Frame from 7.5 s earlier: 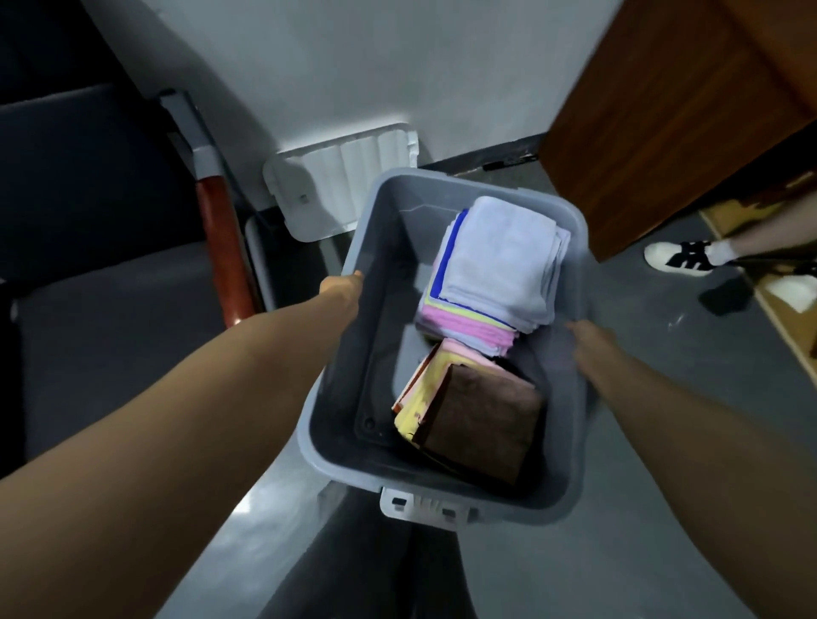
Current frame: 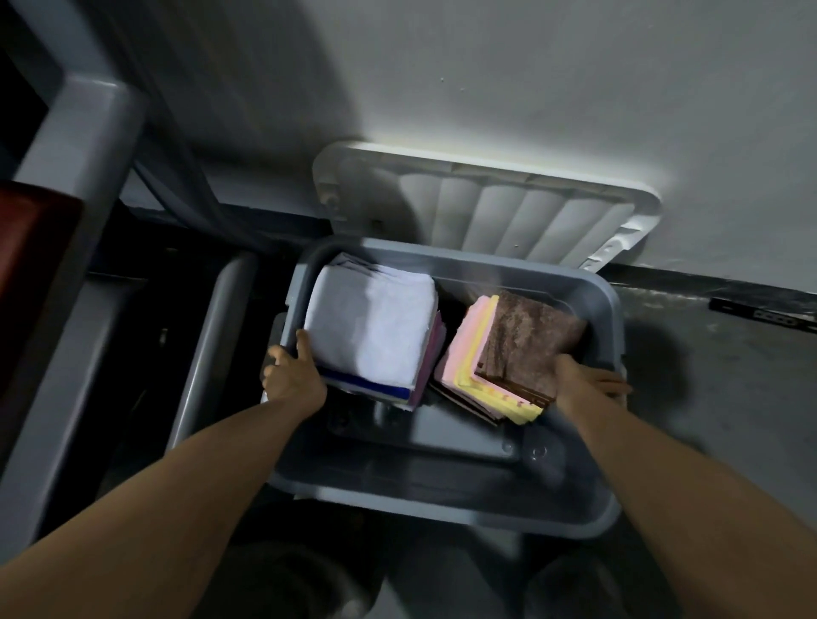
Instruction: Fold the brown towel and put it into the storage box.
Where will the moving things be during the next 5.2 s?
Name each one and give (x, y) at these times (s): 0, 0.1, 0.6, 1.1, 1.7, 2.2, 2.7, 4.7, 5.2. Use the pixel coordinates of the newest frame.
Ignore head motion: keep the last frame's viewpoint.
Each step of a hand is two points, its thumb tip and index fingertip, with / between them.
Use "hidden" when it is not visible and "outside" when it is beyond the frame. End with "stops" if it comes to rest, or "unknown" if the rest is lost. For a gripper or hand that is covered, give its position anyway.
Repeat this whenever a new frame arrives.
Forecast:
white plastic box lid: (485, 211) (485, 211) (485, 211) (478, 247) (472, 264) (484, 276) (482, 290) hidden hidden
left hand: (311, 377)/(294, 332) (311, 385)/(293, 342) (415, 193)/(425, 133) (403, 235)/(418, 224) (426, 226)/(393, 260) (397, 252)/(334, 229) (332, 255)/(300, 261) unknown
right hand: (564, 364)/(625, 382) (566, 362)/(628, 378) (516, 300)/(553, 259) (534, 219)/(525, 235) (526, 252)/(523, 260) (531, 278)/(527, 282) (554, 309)/(547, 308) unknown

